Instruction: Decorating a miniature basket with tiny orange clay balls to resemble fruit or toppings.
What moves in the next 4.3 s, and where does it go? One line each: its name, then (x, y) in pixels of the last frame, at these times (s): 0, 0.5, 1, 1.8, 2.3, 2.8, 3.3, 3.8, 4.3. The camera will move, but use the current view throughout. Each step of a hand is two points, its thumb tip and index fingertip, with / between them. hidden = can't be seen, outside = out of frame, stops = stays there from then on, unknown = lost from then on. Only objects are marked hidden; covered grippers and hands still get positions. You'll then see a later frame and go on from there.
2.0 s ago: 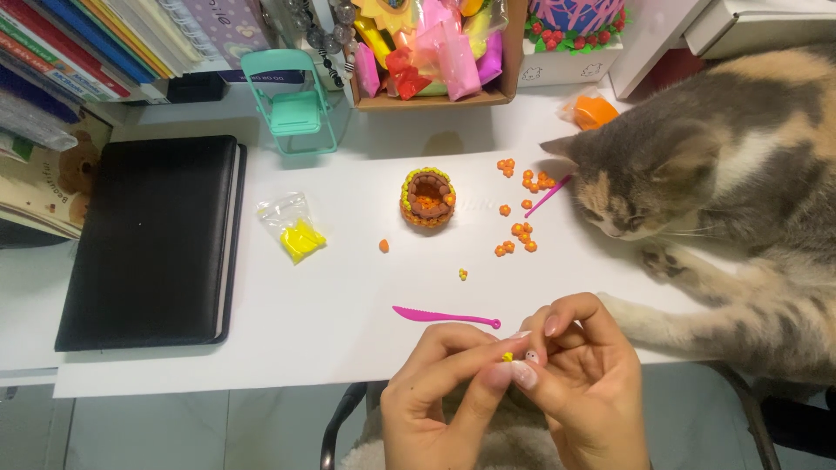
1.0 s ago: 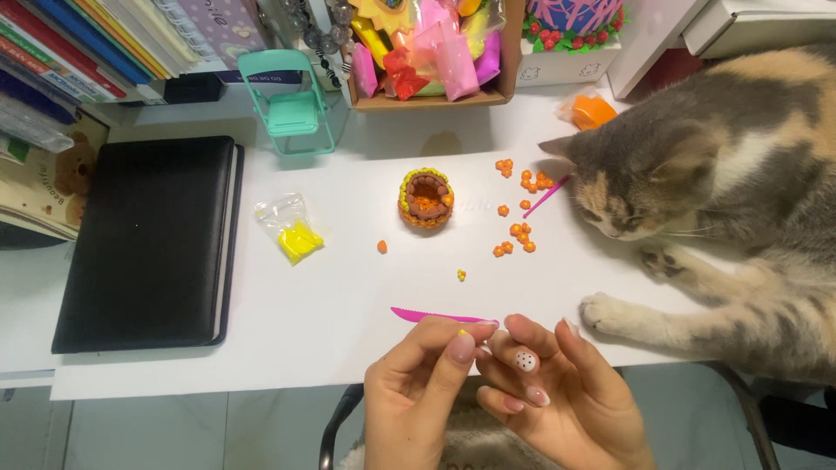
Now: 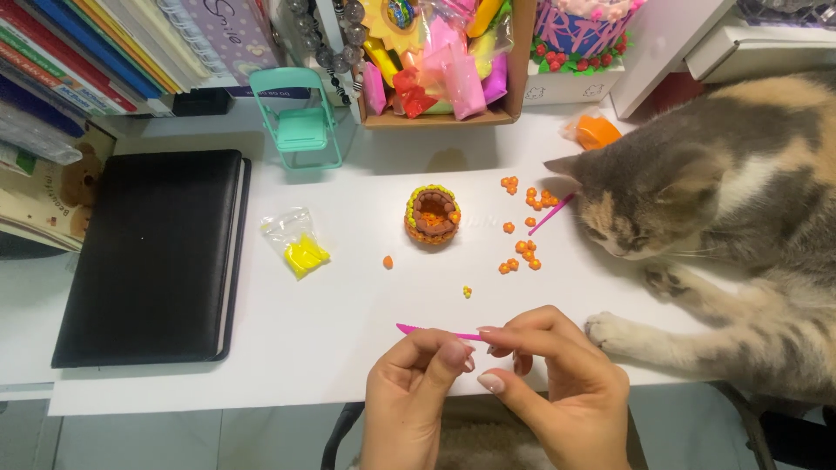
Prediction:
pink plastic sculpting knife: (449, 334) (449, 334) (449, 334) (449, 334) (449, 334) (449, 334) (449, 334) (446, 332) (403, 322)
small yellow clay lump: (462, 342) (465, 344) (417, 347) (354, 352) (283, 355) (253, 364) (317, 348) hidden hidden
left hand: (461, 344)/(463, 355) (458, 339)/(461, 306) (476, 384)/(468, 364) (345, 342)/(345, 318) (272, 347)/(283, 327) (240, 357)/(258, 334) (302, 337)/(317, 317) (413, 332)/(404, 312) (402, 331)/(391, 309)
right hand: (482, 372)/(486, 335) (470, 364)/(485, 328) (463, 380)/(470, 374) (442, 467)/(450, 377) (462, 416)/(436, 382) unknown

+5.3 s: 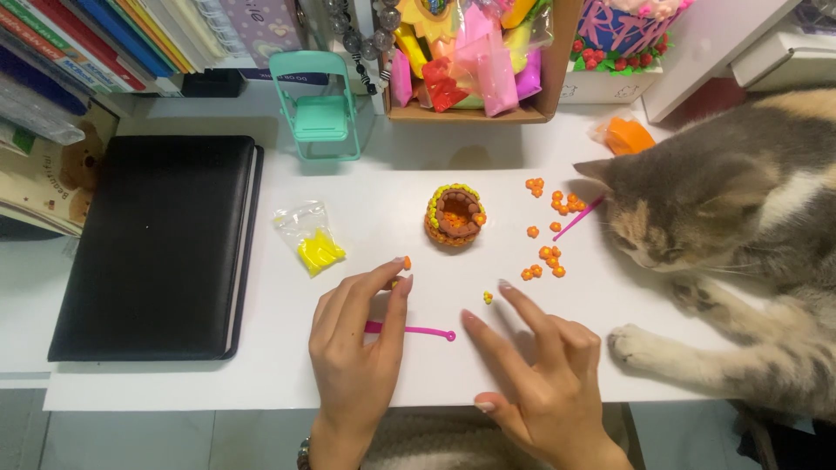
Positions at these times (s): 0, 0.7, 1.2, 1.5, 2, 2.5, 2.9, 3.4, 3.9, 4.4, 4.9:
small yellow clay lump: (395, 281) (401, 286) (403, 288) (402, 286) (402, 286) (401, 286) (426, 307) (458, 334) (491, 361) (499, 369) (507, 377)
tiny yellow clay flower: (487, 298) (487, 298) (487, 298) (487, 298) (487, 298) (468, 308) stops
left hand: (404, 284)/(402, 268) (411, 286)/(403, 269) (413, 287)/(406, 273) (412, 286)/(405, 272) (414, 286)/(406, 273) (413, 288)/(404, 270) (416, 290)/(411, 286) (421, 301)/(418, 288) (485, 335)/(484, 364) (492, 354)/(507, 376) (499, 366)/(506, 386)
right hand: (479, 409)/(469, 320) (481, 391)/(468, 313) (494, 382)/(477, 310) (558, 354)/(501, 292) (553, 350)/(495, 294) (490, 308)/(475, 301) (483, 310)/(484, 302) (503, 314)/(492, 291) (495, 367)/(507, 343) (511, 368)/(511, 367) (533, 374)/(533, 362)

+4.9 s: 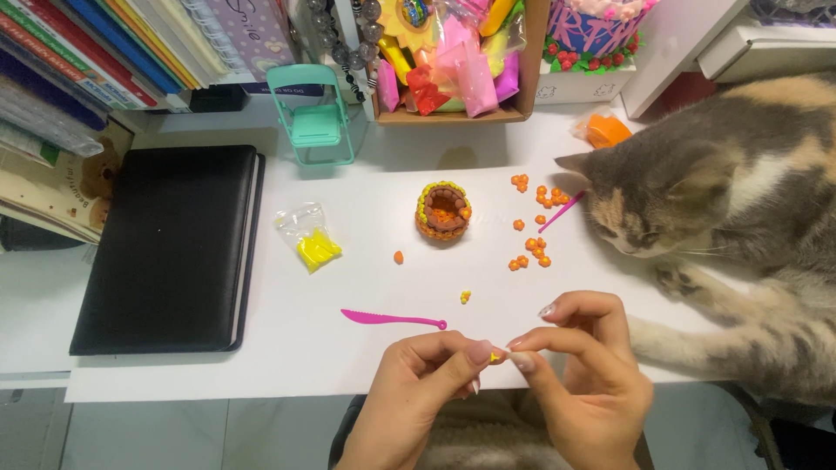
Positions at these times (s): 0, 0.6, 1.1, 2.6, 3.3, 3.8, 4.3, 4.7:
small yellow clay lump: (494, 356) (497, 360) (439, 302) (415, 279) stops
left hand: (488, 348)/(495, 368) (491, 350)/(497, 373) (439, 307)/(438, 300) (463, 327)/(455, 307) (479, 441)/outside (537, 429)/(510, 422) (428, 296)/(417, 293) (427, 298)/(419, 286)
right hand: (517, 352)/(517, 341) (505, 359)/(513, 353) (570, 332)/(507, 317) (513, 362)/(503, 295) (533, 362)/(508, 298) (506, 368)/(493, 298) stops

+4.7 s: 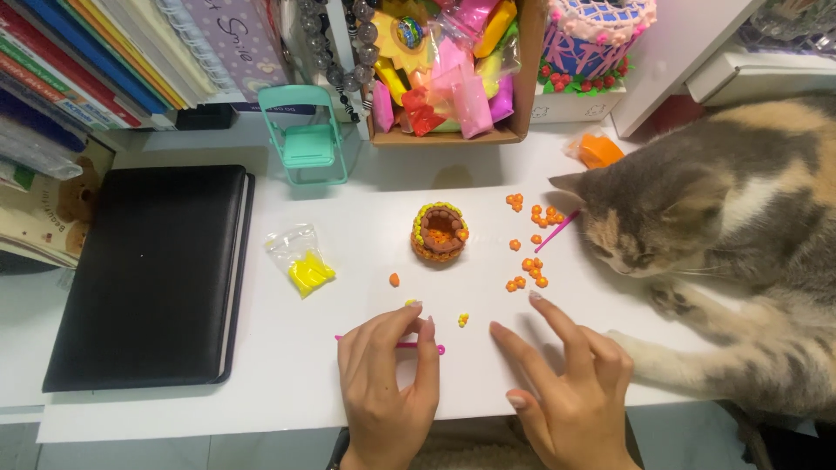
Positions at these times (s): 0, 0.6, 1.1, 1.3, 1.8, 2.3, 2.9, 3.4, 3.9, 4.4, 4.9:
tiny yellow clay flower: (462, 320) (462, 320) (462, 320) (462, 320) (462, 320) (481, 326) (502, 335) (524, 370) stops
left hand: (425, 325)/(417, 313) (423, 325)/(418, 311) (425, 324)/(419, 310) (421, 324)/(416, 311) (423, 320)/(422, 305) (449, 319)/(456, 287) (494, 337)/(495, 311) (520, 362)/(522, 335) (523, 363)/(522, 334) (515, 355)/(516, 328) (520, 357)/(516, 329)
right hand: (508, 399)/(494, 328) (502, 396)/(490, 326) (512, 390)/(485, 321) (503, 392)/(478, 320) (501, 394)/(476, 321) (564, 405)/(493, 327) (542, 394)/(526, 331) (520, 371)/(535, 351) (530, 370)/(538, 356) (525, 364)/(537, 353) (524, 365)/(537, 351)

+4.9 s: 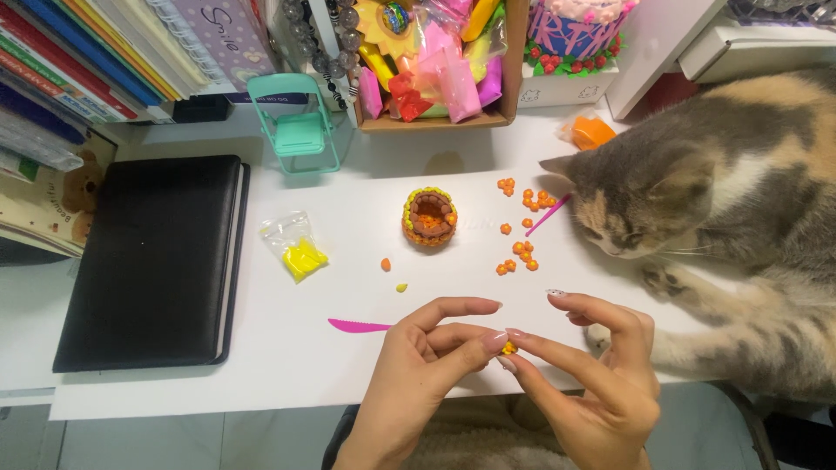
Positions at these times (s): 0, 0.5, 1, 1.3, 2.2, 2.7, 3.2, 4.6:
pink plastic sculpting knife: (370, 326) (370, 326) (370, 326) (370, 326) (370, 326) (370, 326) (370, 326) (540, 322)
tiny yellow clay flower: (508, 349) (508, 351) (512, 354) (512, 357) (517, 369) (518, 375) (371, 320) (448, 310)
left hand: (502, 336)/(501, 310) (503, 334)/(503, 309) (507, 338)/(503, 312) (507, 339)/(503, 314) (512, 357)/(506, 319) (511, 362)/(506, 318) (351, 312)/(384, 302) (451, 322)/(454, 299)
right hand: (508, 345)/(520, 330) (505, 357)/(521, 329) (509, 357)/(523, 340) (505, 359)/(522, 339) (508, 376)/(526, 343) (504, 371)/(522, 347) (442, 372)/(436, 339) (523, 317)/(511, 301)

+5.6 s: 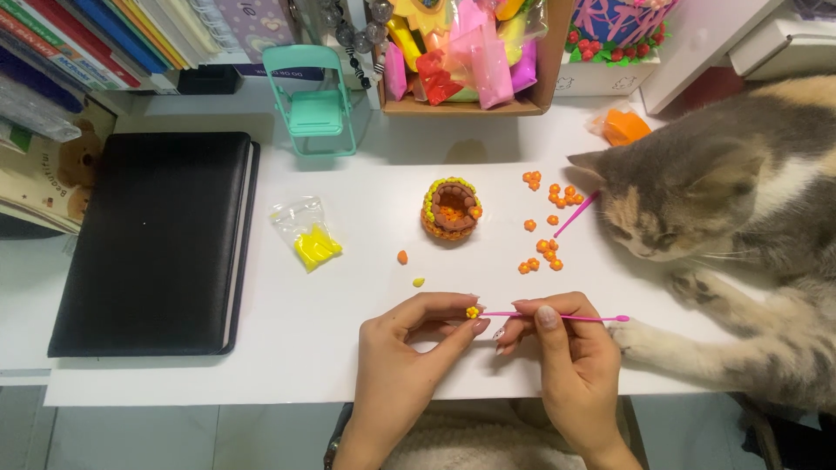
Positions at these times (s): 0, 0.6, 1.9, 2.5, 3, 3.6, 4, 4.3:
left hand: (481, 324)/(475, 308) (482, 324)/(477, 306) (485, 329)/(486, 307) (485, 331)/(486, 307) (490, 333)/(474, 284) (482, 328)/(480, 308) stops

